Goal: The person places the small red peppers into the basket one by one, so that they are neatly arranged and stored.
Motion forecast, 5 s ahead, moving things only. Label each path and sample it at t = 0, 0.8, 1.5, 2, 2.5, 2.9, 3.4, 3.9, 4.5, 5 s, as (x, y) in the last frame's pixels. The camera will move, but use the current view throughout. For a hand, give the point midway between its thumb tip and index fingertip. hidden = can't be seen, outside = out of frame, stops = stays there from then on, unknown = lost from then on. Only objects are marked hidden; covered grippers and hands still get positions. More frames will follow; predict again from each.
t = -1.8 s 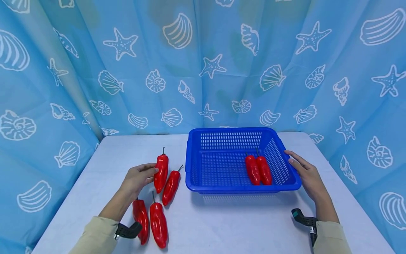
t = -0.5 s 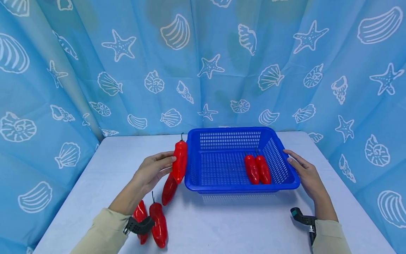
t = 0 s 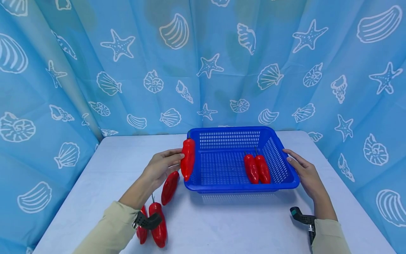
small red pepper: (188, 159) (201, 158) (212, 159) (218, 160) (224, 162) (231, 165) (236, 165) (238, 167) stops
left hand: (188, 152) (200, 150) (211, 152) (217, 153) (223, 155) (230, 158) (234, 159) (236, 161) stops

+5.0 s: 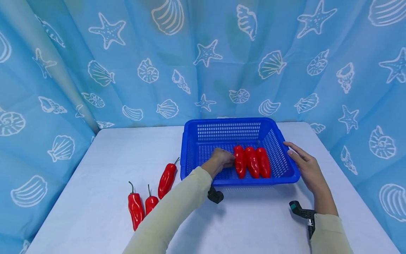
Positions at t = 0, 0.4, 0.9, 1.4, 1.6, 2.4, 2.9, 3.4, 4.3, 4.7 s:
small red pepper: (167, 180) (167, 180) (167, 180) (167, 180) (167, 180) (167, 180) (167, 180) (167, 180) (167, 180) (154, 178)
left hand: (236, 156) (237, 155) (235, 151) (229, 148) (224, 148) (204, 146) (188, 147) (173, 156) (168, 168) (170, 171)

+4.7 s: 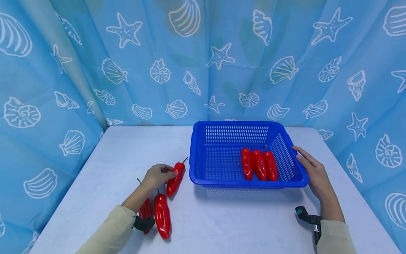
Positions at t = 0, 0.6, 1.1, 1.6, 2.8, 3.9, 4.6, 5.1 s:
small red pepper: (176, 179) (177, 175) (175, 172) (173, 165) (196, 156) (211, 152) (222, 157) (226, 154)
left hand: (178, 171) (178, 166) (175, 163) (173, 158) (193, 148) (207, 145) (219, 148) (223, 148)

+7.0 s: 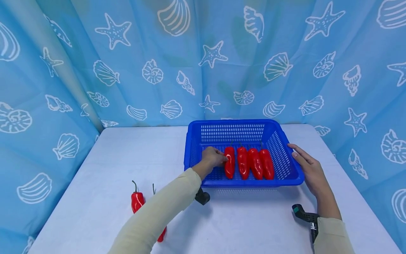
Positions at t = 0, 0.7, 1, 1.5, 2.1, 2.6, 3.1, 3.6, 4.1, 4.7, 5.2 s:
small red pepper: (137, 202) (137, 202) (137, 202) (137, 202) (137, 202) (137, 202) (137, 202) (137, 202) (137, 202) (119, 226) (120, 228)
left hand: (228, 157) (229, 158) (228, 156) (226, 152) (217, 150) (203, 150) (175, 161) (155, 175) (137, 190) (140, 200) (142, 203)

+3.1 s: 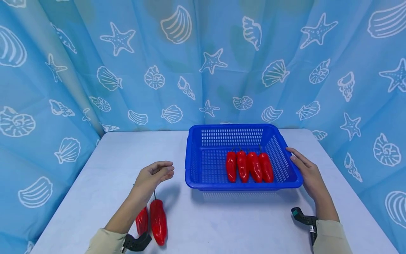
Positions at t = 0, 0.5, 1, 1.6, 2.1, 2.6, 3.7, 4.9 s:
small red pepper: (142, 220) (142, 220) (142, 220) (129, 222) (130, 224) (129, 224) (130, 220) (131, 211)
left hand: (177, 164) (156, 178) (138, 193) (141, 204) (143, 207) (142, 205) (144, 196) (149, 184)

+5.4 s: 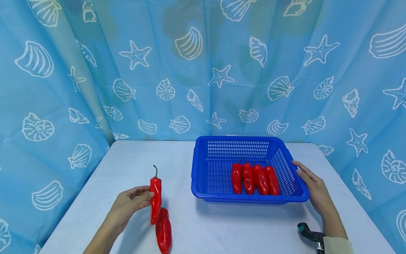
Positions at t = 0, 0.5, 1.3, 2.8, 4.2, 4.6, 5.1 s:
small red pepper: (155, 200) (158, 197) (164, 192) (172, 184) (187, 177) (192, 174) (200, 171)
left hand: (158, 187) (160, 184) (165, 180) (173, 172) (187, 166) (192, 162) (200, 160)

